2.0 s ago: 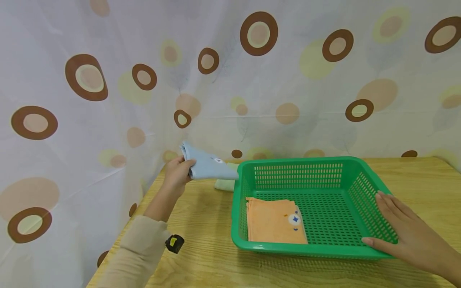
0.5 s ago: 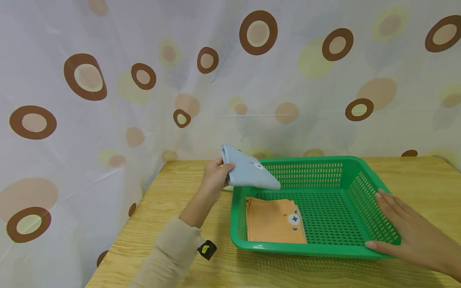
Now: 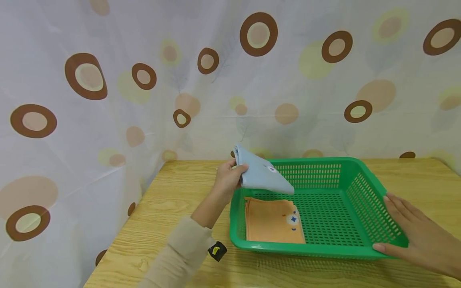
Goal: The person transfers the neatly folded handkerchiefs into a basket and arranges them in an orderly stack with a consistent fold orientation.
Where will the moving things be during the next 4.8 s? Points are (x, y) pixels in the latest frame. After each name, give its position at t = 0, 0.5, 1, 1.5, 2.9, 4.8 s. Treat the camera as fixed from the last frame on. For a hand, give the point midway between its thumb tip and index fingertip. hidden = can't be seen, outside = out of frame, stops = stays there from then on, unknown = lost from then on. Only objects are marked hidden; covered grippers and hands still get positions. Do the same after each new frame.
light blue folded handkerchief: (261, 174) (278, 176) (291, 182) (302, 189) (332, 195) hidden
left hand: (251, 161) (268, 164) (280, 168) (290, 174) (321, 179) unknown

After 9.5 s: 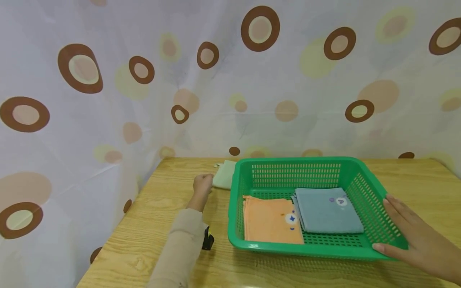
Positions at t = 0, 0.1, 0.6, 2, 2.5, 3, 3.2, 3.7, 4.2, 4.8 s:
light green folded handkerchief: (225, 175) (225, 175) (225, 175) (225, 178) (224, 178) (222, 182) (222, 183) (220, 187) (219, 190) (218, 193)
left hand: (218, 175) (218, 175) (217, 176) (219, 180) (218, 183) (215, 188) (214, 189) (214, 193) (210, 197) (212, 194)

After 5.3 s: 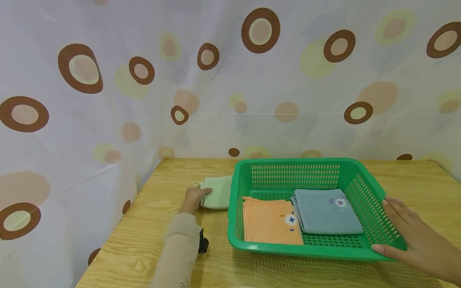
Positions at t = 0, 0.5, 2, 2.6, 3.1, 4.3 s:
light green folded handkerchief: (218, 193) (218, 192) (210, 183) (209, 174) (209, 166) (225, 155)
left hand: (214, 188) (215, 188) (207, 172) (206, 162) (207, 155) (221, 144)

